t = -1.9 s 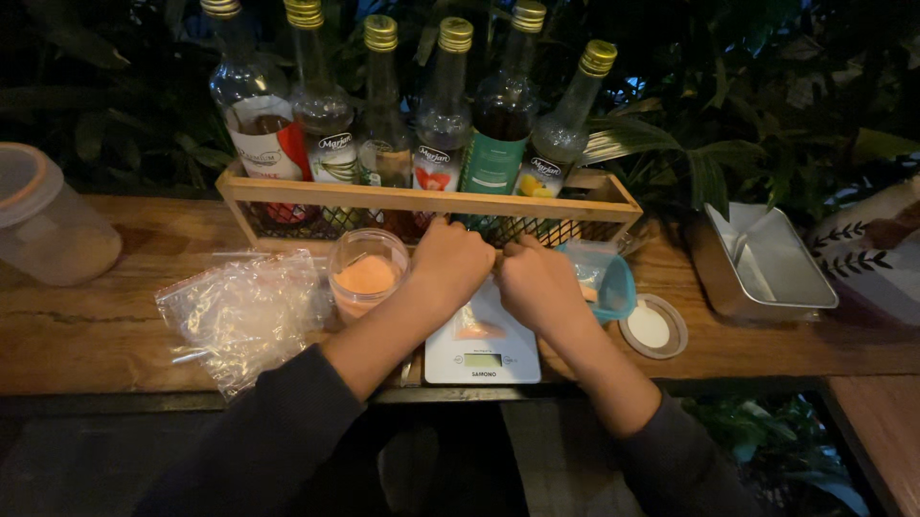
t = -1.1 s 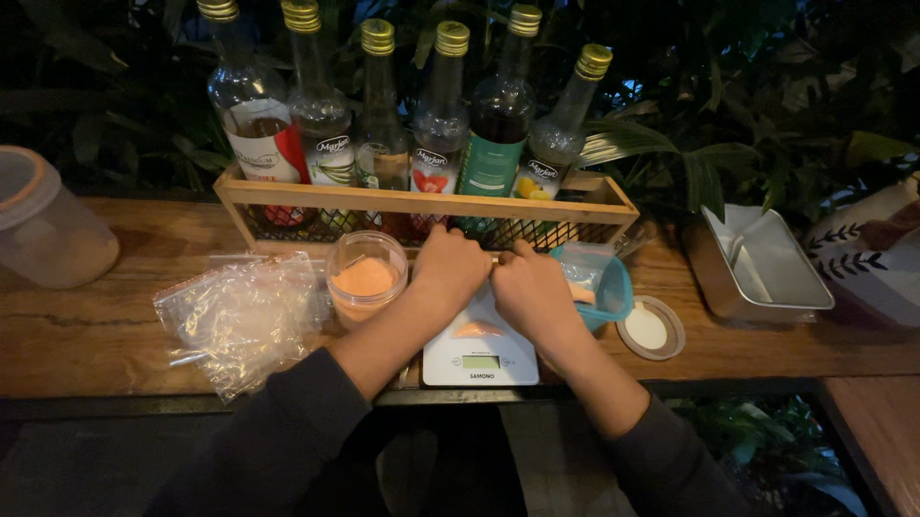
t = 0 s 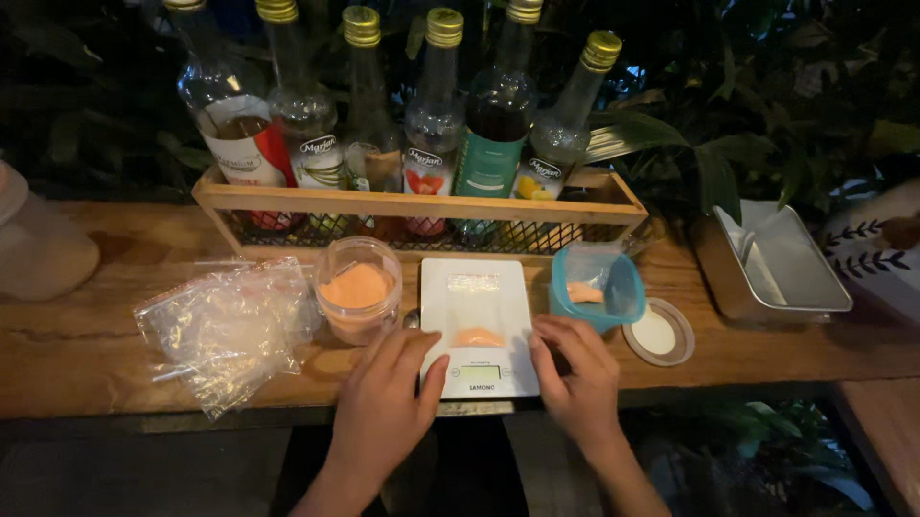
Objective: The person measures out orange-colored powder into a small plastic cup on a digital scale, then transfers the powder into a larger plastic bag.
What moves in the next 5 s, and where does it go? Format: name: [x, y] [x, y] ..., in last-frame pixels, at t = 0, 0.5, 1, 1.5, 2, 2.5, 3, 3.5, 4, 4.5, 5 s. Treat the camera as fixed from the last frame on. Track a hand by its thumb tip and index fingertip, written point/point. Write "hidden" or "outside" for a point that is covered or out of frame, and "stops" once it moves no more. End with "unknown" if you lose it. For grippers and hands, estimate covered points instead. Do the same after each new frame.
small clear zip bag for orange powder: [476, 312] [476, 312] [476, 312] [484, 313] [485, 311] [446, 276] [394, 298] [432, 297] [436, 298] [443, 302] [432, 303]
left hand: [446, 357]/[438, 334] [453, 373]/[429, 351] [471, 336]/[470, 299] [467, 280]/[472, 259] [465, 280]/[467, 284] [426, 258]/[426, 246] [390, 285]/[402, 292] [440, 319]/[435, 322] [446, 330]/[441, 326] [440, 308]/[424, 327] [413, 306]/[432, 282]
right hand: [534, 338]/[533, 324] [526, 343]/[525, 326] [505, 318]/[504, 291] [495, 309]/[486, 272] [500, 287]/[501, 285] [482, 251]/[478, 254] [415, 271]/[423, 243] [435, 296]/[442, 306] [451, 309]/[445, 305] [457, 307]/[452, 305] [458, 312]/[452, 302]

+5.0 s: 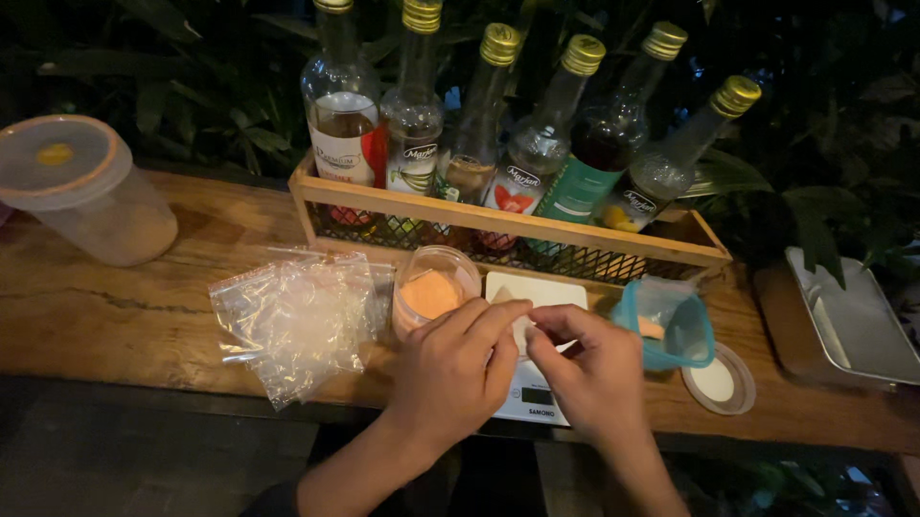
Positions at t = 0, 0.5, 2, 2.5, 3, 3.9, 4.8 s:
small clear zip bag for orange powder: [519, 325] [520, 350] [523, 341] [529, 331] [531, 312] [505, 274] [463, 277]
left hand: [505, 327]/[526, 305] [532, 373]/[543, 306] [536, 368]/[544, 305] [538, 356]/[541, 291] [546, 345]/[540, 279] [471, 341]/[397, 237] [469, 337]/[405, 255]
right hand: [532, 333]/[526, 321] [535, 329]/[538, 330] [526, 375]/[526, 370] [529, 366]/[517, 359] [557, 381]/[578, 256] [510, 295]/[503, 250] [484, 266]/[471, 255]

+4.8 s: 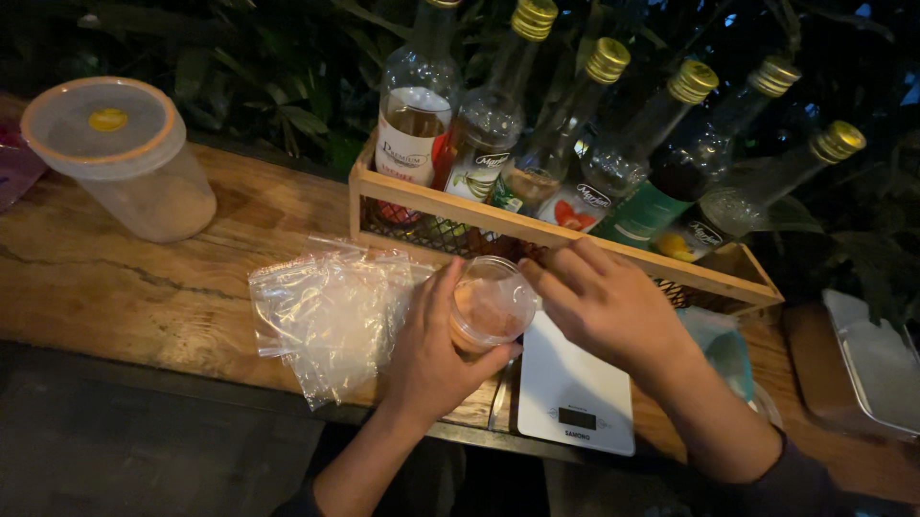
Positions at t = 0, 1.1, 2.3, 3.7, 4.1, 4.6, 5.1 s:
left hand: [512, 350]/[456, 260] [515, 348]/[456, 258] [482, 306]/[481, 286] [495, 283]/[486, 279] [496, 285]/[488, 280] [498, 283]/[489, 279] [492, 276]/[484, 272]
right hand: [542, 282]/[530, 269] [556, 280]/[495, 254] [558, 288]/[490, 251] [551, 277]/[558, 270] [544, 274]/[546, 271] [541, 277]/[547, 269] [561, 278]/[565, 257]

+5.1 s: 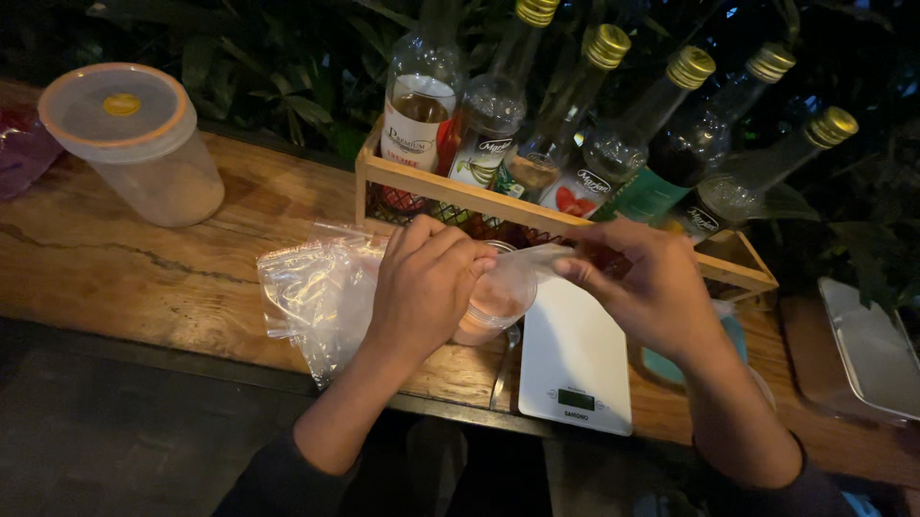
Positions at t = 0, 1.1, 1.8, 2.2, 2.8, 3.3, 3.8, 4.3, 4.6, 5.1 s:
small clear zip bag for orange powder: [526, 264] [469, 289] [365, 295] [368, 292] [366, 301] [350, 307] stops
small clear zip bag for orange powder: hidden hidden hidden hidden hidden [681, 328] [681, 328] [681, 328] [689, 329] [712, 326]
left hand: [496, 261]/[487, 258] [438, 294]/[434, 283] [355, 310]/[330, 264] [356, 321]/[347, 293] [350, 332]/[341, 299] outside/[571, 467] [688, 471]/[712, 412] [691, 318]/[711, 304] [682, 295]/[691, 296] [702, 299]/[704, 302]
right hand: [562, 264]/[567, 243] [492, 333]/[498, 328] [373, 323]/[375, 303] [377, 326]/[374, 306] [375, 340]/[377, 323] [644, 417]/[524, 338] [657, 490]/[669, 399] [726, 333]/[746, 306] [715, 328]/[734, 319] [744, 326]/[750, 332]

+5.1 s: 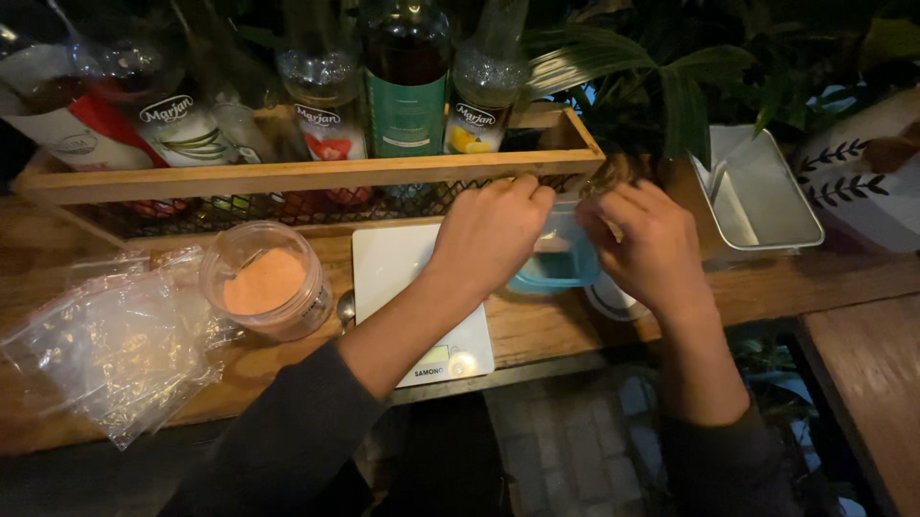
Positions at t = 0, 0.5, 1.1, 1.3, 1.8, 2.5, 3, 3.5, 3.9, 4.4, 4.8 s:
small clear zip bag for orange powder: [559, 227] [527, 234] [427, 304] [431, 298] [439, 297] [434, 298] [398, 289] stops
left hand: [530, 203]/[534, 206] [492, 212]/[488, 207] [382, 280]/[388, 291] [393, 257]/[401, 275] [415, 242]/[422, 257] [415, 240]/[420, 254] [412, 315]/[413, 286] [406, 369]/[365, 334] [403, 368]/[365, 335] [403, 370]/[366, 336] [402, 323]/[388, 287]
right hand: [586, 217]/[590, 222] [570, 214]/[563, 209] [461, 279]/[456, 276] [458, 263]/[459, 260] [459, 259]/[471, 256] [453, 268]/[467, 260] [457, 308]/[449, 288] [470, 327]/[471, 304] [470, 325]/[471, 304] [469, 327]/[470, 305] [457, 316]/[455, 290]

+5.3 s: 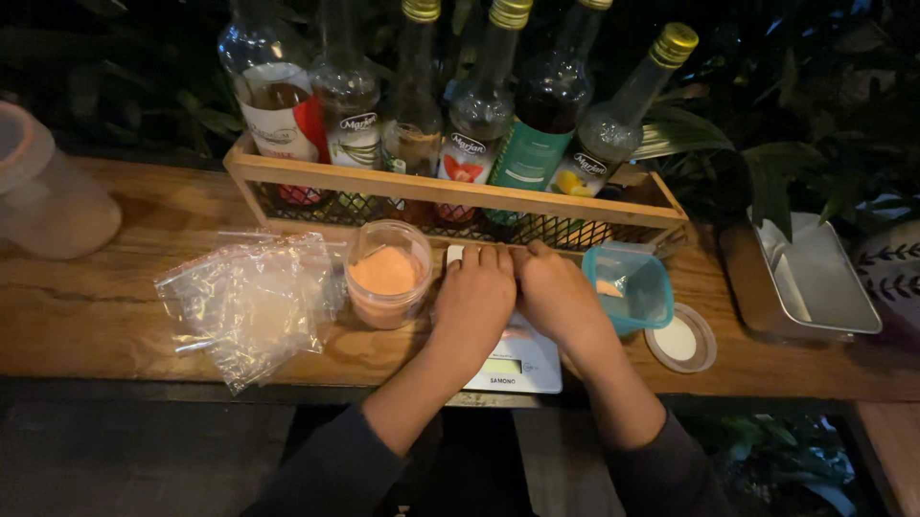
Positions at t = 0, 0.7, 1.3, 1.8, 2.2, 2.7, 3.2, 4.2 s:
small clear zip bag for orange powder: [515, 313] [512, 281] [495, 297] [477, 304] [491, 325] [477, 315] [486, 311] [447, 216]
left hand: [501, 273]/[500, 251] [507, 290]/[507, 292] [500, 310]/[485, 313] [461, 315]/[472, 280] [521, 371]/[487, 283] [499, 319]/[486, 279] [499, 318]/[486, 275] [383, 258]/[374, 187]
right hand: [523, 284]/[516, 264] [525, 275]/[528, 266] [505, 292]/[505, 303] [502, 304]/[496, 299] [503, 303]/[493, 302] [493, 317]/[486, 286] [510, 305]/[486, 254] [477, 226]/[486, 186]

